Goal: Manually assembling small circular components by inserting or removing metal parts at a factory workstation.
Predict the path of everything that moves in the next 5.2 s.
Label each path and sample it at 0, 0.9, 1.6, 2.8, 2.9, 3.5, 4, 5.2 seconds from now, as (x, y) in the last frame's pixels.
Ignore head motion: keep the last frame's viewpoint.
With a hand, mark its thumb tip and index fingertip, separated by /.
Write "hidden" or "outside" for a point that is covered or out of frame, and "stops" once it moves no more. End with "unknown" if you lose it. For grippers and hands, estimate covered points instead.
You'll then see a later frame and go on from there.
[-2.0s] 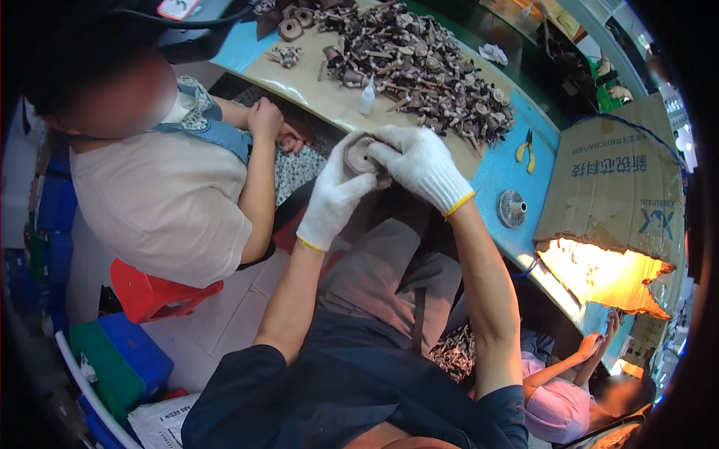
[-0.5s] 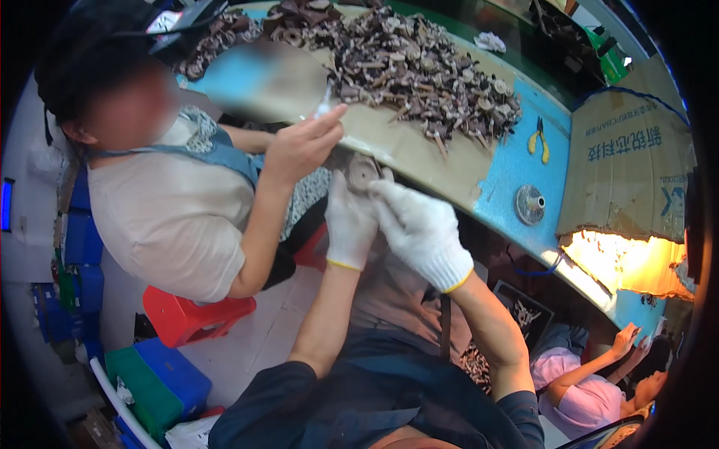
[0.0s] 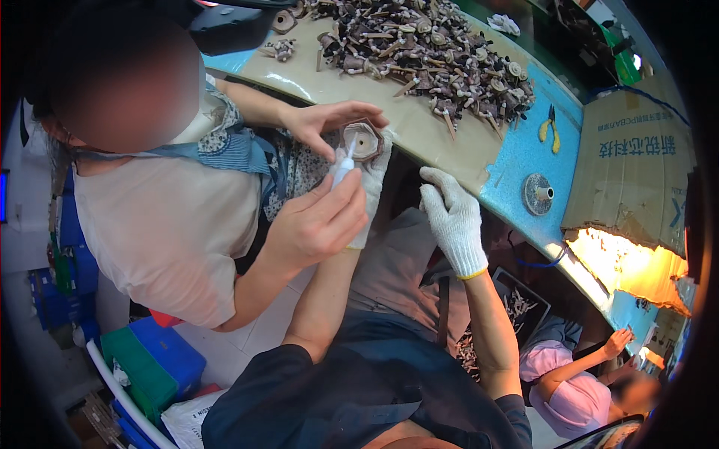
brown cone-shaped plastic base: (361, 141) (340, 129) (286, 83) stops
left hand: (334, 156)/(351, 140) (341, 169)/(361, 177) (405, 193)/(411, 181) (420, 211)/(425, 204) stops
right hand: (426, 190)/(425, 175) (427, 200)/(425, 184) (436, 214)/(432, 206) (446, 235)/(440, 228) (446, 234)/(440, 227) (445, 237)/(439, 230) (445, 240)/(440, 233) (450, 244)/(445, 236)

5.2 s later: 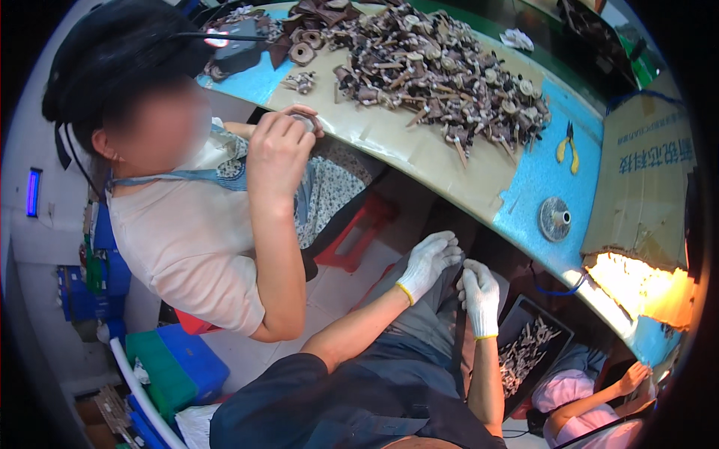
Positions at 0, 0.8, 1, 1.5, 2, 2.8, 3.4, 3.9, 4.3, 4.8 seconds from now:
left hand: (443, 240)/(450, 232) (440, 239)/(446, 234) (439, 241)/(445, 235) (448, 254)/(451, 245) (443, 240)/(448, 235) stops
right hand: (468, 271)/(465, 263) (469, 265)/(464, 258) (464, 263)/(460, 255) (440, 234)/(430, 225) (443, 264)/(434, 257) (447, 265)/(438, 259) stops

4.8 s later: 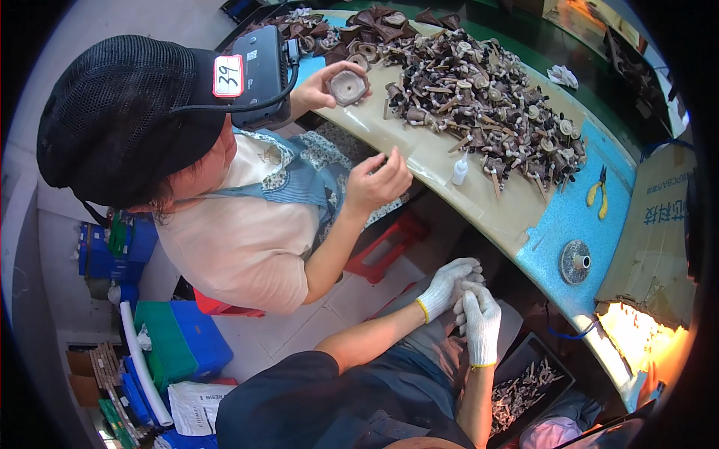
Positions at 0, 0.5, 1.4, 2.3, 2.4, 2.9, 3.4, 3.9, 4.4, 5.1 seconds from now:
right hand: (468, 293)/(461, 286) (470, 292)/(462, 285) (404, 212)/(398, 180) (472, 291)/(468, 281) (478, 292)/(474, 282) (493, 292)/(490, 284) (492, 294)/(489, 286) (490, 296)/(486, 288) (488, 297)/(484, 290) (444, 274)/(440, 246)

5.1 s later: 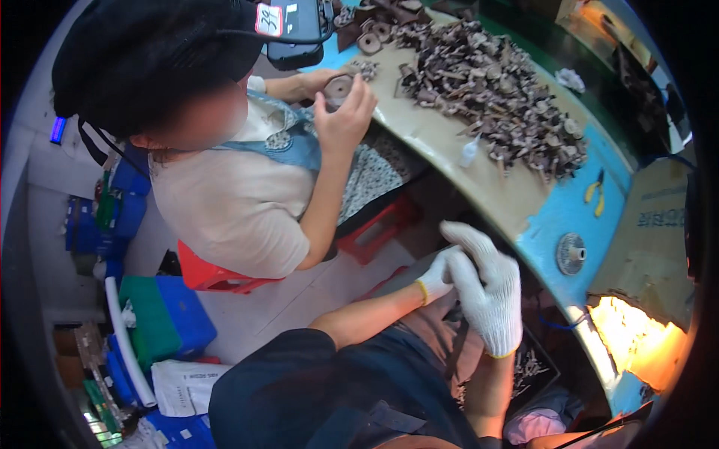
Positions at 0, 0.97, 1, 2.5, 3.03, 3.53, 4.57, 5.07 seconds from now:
yellow-handled pliers: (595, 191) (595, 191) (595, 191) (613, 196) (603, 178) (602, 174) (601, 167) (601, 167)
left hand: (472, 260)/(481, 254) (471, 273)/(483, 259) (471, 274)/(483, 260) (605, 211)/(601, 181) (597, 198)/(597, 179) (597, 175)/(589, 159) (545, 226)/(566, 229) (538, 241)/(556, 242)
right hand: (454, 252)/(451, 224) (482, 305)/(475, 299) (481, 304)/(474, 297) (495, 316)/(488, 307) (498, 311)/(492, 302) (484, 317)/(478, 308) (473, 308)/(468, 300) (473, 308)/(467, 300)

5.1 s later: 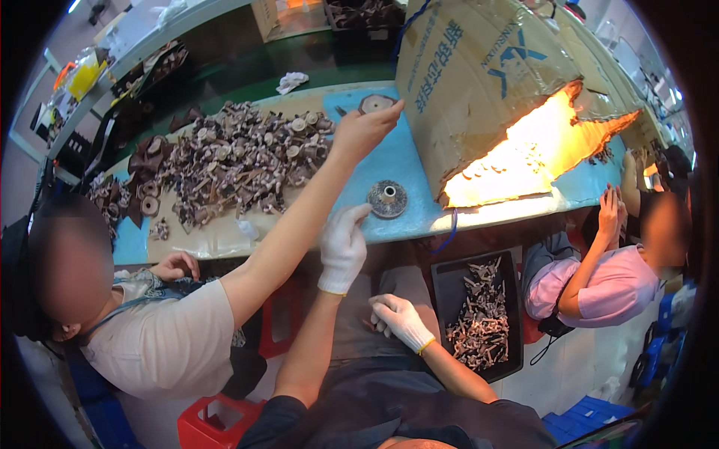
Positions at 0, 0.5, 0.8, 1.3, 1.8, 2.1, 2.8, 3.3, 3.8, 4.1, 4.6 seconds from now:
left hand: (355, 224)/(365, 209) (357, 227)/(369, 211) (355, 221)/(366, 207) (352, 231)/(367, 207) (358, 222)/(368, 203) (361, 216)/(370, 198) (360, 214)/(369, 198) (361, 216)/(370, 201) (361, 223)/(374, 206) (347, 229)/(363, 200) (353, 205)/(364, 191)
right hand: (377, 305)/(370, 304) (386, 300)/(379, 296) (385, 302)/(377, 299) (397, 298)/(386, 291) (401, 303)/(391, 296) (396, 305)/(386, 300) (392, 306)/(383, 301) (392, 306)/(384, 301) (393, 305)/(384, 300) (402, 307)/(393, 303) (397, 277)/(387, 268)

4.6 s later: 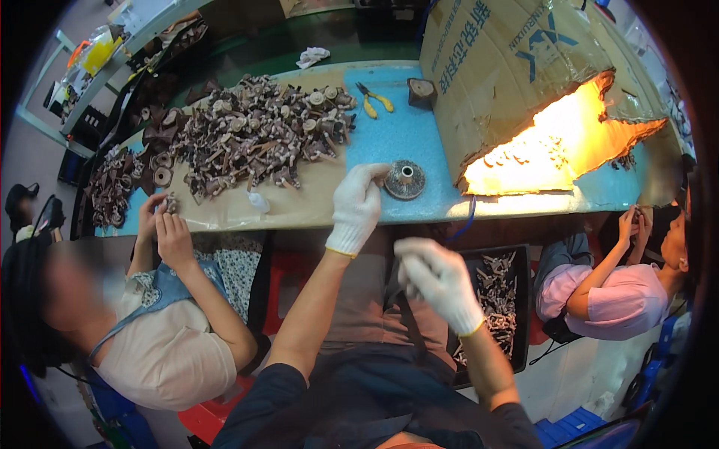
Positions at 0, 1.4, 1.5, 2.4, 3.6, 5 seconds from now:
yellow-handled pliers: (372, 100) (355, 7) outside outside outside hidden
left hand: (370, 182)/(383, 169) (376, 185)/(385, 173) (375, 186)/(384, 173) (382, 189)/(391, 173) (393, 191)/(400, 176) (381, 178)/(392, 169)
right hand: (409, 261)/(400, 250) (347, 12)/(366, 10) outside outside (165, 4)/outside (424, 243)/(424, 221)

